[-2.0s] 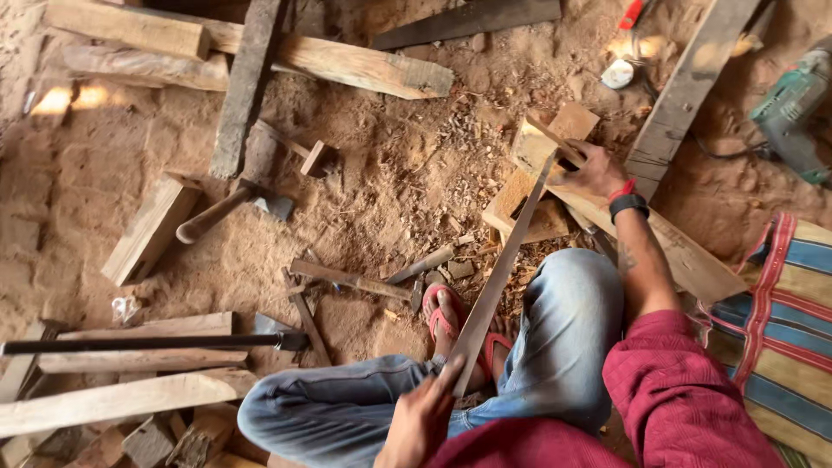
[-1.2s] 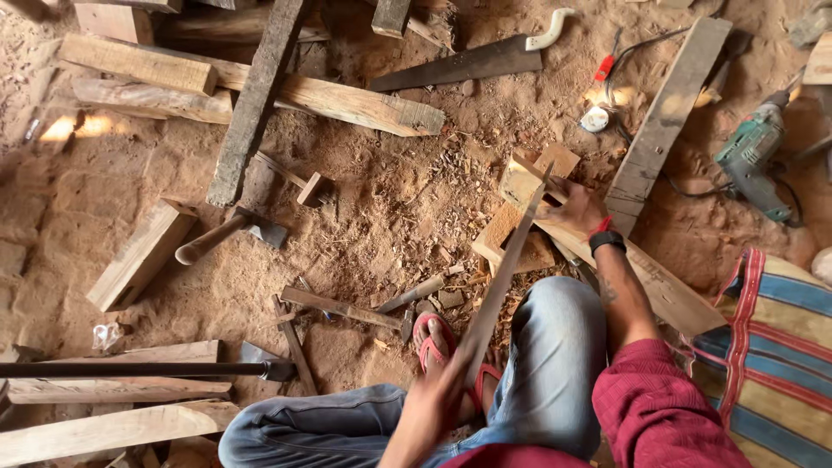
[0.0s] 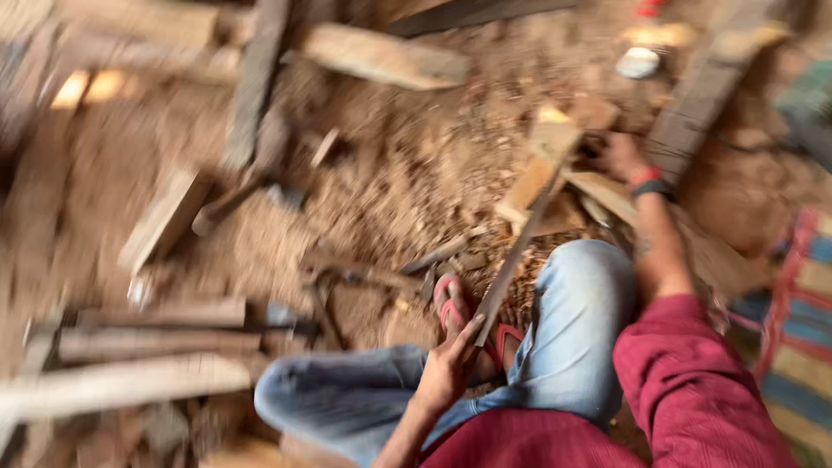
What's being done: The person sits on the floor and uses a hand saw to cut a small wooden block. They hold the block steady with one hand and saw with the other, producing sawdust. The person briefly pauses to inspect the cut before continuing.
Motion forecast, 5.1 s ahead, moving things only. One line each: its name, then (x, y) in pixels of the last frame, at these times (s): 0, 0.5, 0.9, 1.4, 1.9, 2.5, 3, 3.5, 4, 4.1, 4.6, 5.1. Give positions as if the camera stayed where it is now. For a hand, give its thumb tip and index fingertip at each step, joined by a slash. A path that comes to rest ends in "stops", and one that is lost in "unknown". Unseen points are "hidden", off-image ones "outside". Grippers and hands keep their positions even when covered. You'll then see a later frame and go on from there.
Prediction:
hand saw with wooden handle: (512, 264) (515, 249) (514, 250) (520, 243) (519, 248) (512, 251) (507, 259) (508, 252) (513, 262) (517, 260) (529, 236) (513, 230)
wooden block with mortise slot and bevelled end: (637, 214) (647, 200) (645, 198) (630, 185) (642, 194) (650, 203) stops
left hand: (478, 340)/(483, 307) (477, 345)/(472, 309) (479, 343)/(473, 304) (480, 341)/(478, 299) (484, 341)/(477, 301) (481, 337)/(474, 302) (479, 339)/(471, 306) (478, 337)/(468, 307) (485, 345)/(478, 308) (489, 346)/(487, 308) (487, 336)/(503, 294) (471, 311)/(475, 280)
right hand: (571, 155)/(576, 129) (574, 157)/(600, 120) (582, 165)/(611, 122) (613, 160)/(622, 130) (610, 163)/(611, 141) (601, 157)/(614, 127) (600, 161)/(617, 131) (599, 164)/(612, 136) (568, 174)/(599, 117) (567, 171)/(600, 110) (566, 161)/(609, 99) (566, 168)/(614, 112)

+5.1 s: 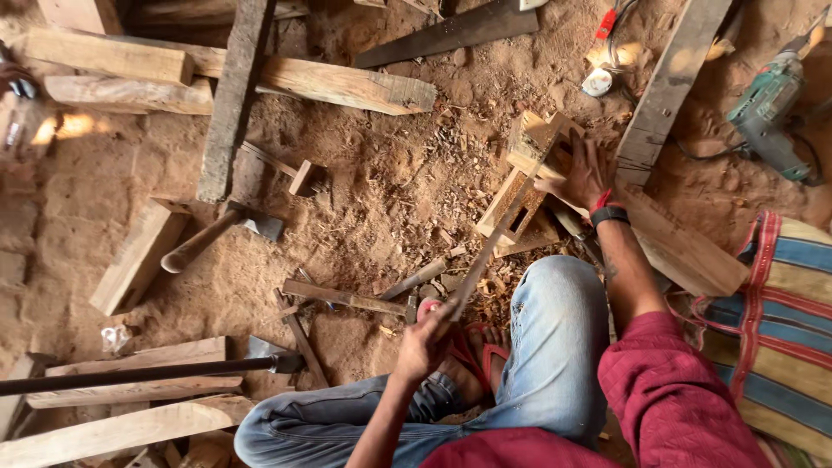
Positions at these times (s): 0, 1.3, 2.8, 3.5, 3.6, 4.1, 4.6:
hand saw with wooden handle: (489, 247) (518, 229) (557, 141) (559, 140) (553, 159) (550, 158) (499, 280)
left hand: (453, 331)/(455, 300) (496, 309)/(505, 274) (527, 217)/(536, 182) (531, 211)/(538, 173) (519, 238)/(529, 203) (516, 236)/(527, 199) (471, 374)/(473, 336)
right hand: (537, 183)/(577, 127) (538, 192)/(548, 149) (541, 189)/(558, 145) (547, 188)/(563, 144) (544, 183)/(560, 137) (545, 181)/(556, 140) (548, 183)/(564, 143)

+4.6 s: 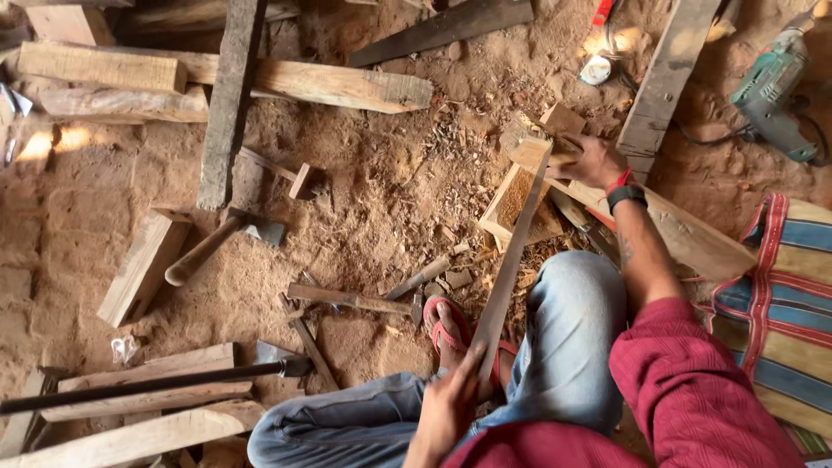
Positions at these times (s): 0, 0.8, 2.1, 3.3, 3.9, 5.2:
hand saw with wooden handle: (504, 276) (527, 215) (505, 271) (500, 275) (518, 238) (569, 123)
left hand: (481, 371)/(481, 333) (503, 293)/(508, 259) (485, 352)/(491, 310) (470, 366)/(477, 330) (501, 290)/(506, 252) (551, 184)/(553, 146)

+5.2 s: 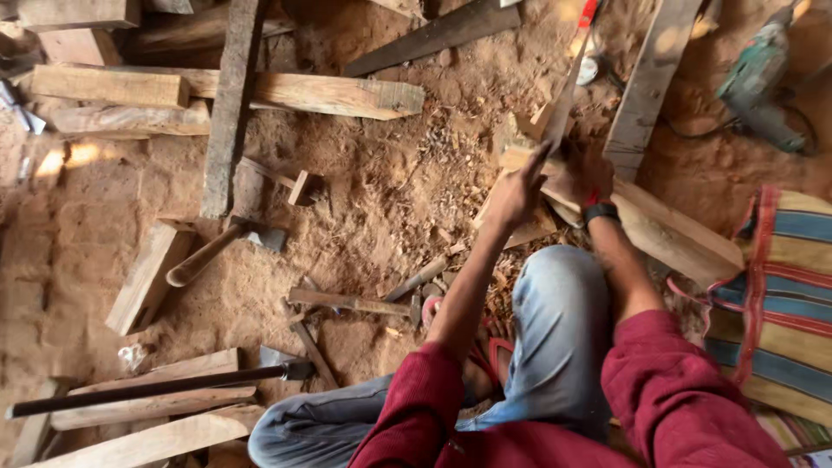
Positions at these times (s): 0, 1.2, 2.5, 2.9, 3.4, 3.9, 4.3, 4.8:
hand saw with wooden handle: (556, 124) (494, 266) (559, 126) (473, 294) (411, 353) (420, 361) (412, 366) (403, 364)
wooden block with mortise slot and bevelled end: (621, 213) (625, 201) (619, 209) (616, 206) (605, 208) (596, 217) (588, 217) (588, 217)
left hand: (542, 184)/(542, 146) (466, 364)/(466, 330) (537, 192)/(539, 156) (445, 363)/(448, 332) (401, 377)/(405, 357) (420, 399)/(412, 370) (416, 399)/(409, 370) (406, 394)/(399, 367)
right hand: (548, 168)/(559, 128) (542, 173)/(571, 127) (537, 178)/(564, 137) (538, 179)/(564, 134) (512, 193)/(555, 137) (528, 219)/(566, 172) (781, 417)/outside (796, 451)/outside

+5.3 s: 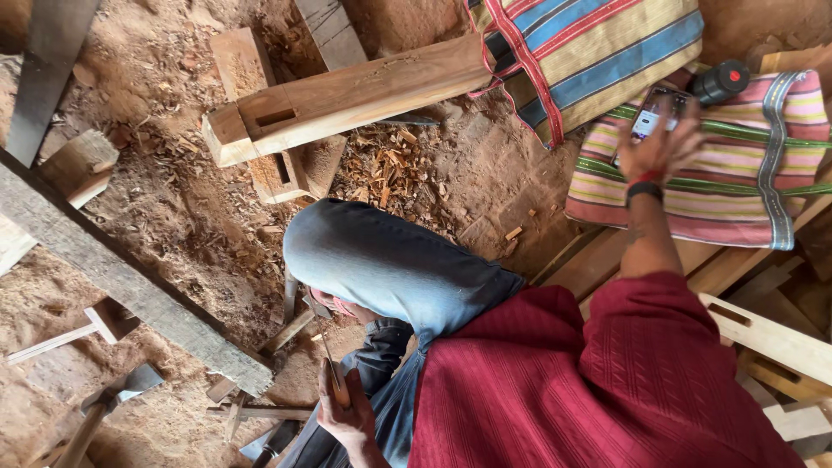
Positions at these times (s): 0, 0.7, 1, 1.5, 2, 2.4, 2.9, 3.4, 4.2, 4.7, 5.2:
hand saw with wooden handle: (326, 354) (338, 340) (336, 338) (338, 341) (240, 125) (325, 320) (319, 343) stops
left hand: (353, 370)/(325, 361) (364, 365)/(336, 358) (362, 353)/(335, 344) (370, 369)/(340, 360) (265, 156)/(240, 134) (353, 344)/(324, 328) (344, 353)/(316, 341) (348, 356)/(318, 342) stops
right hand: (612, 121)/(657, 93) (297, 150)/(249, 80) (287, 144)/(245, 64) (283, 154)/(249, 72) (291, 136)/(246, 65) (283, 149)/(249, 64) (274, 136)/(244, 52) (291, 116)/(241, 59) (296, 126)/(243, 65) (292, 128)/(243, 66) (303, 115)/(242, 64)

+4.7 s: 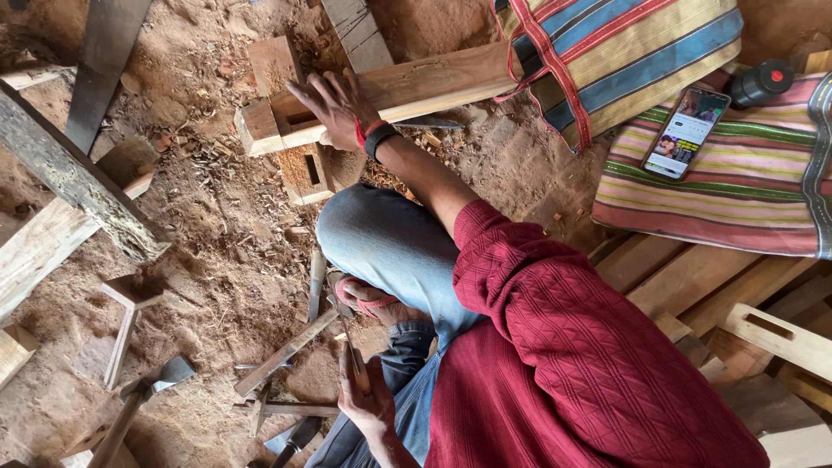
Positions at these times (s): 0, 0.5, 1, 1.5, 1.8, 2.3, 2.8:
hand saw with wooden handle: (348, 338) (349, 339) (354, 354) (328, 258) (330, 224) (269, 76) (198, 188)
wooden block with mortise slot and bevelled end: (377, 96) (376, 96) (383, 100) (392, 76) (395, 74) (391, 73) (397, 68)
left hand: (374, 359)/(347, 347) (375, 358)/(344, 345) (381, 365)/(357, 352) (368, 313)/(340, 300) (369, 318)/(342, 296) (313, 144)/(277, 117) (270, 292)/(244, 277)
right hand: (323, 132)/(278, 72) (334, 119)/(278, 70) (329, 141)/(294, 81) (325, 115)/(297, 39) (325, 119)/(302, 44) (319, 118)/(299, 44) (328, 108)/(308, 42)

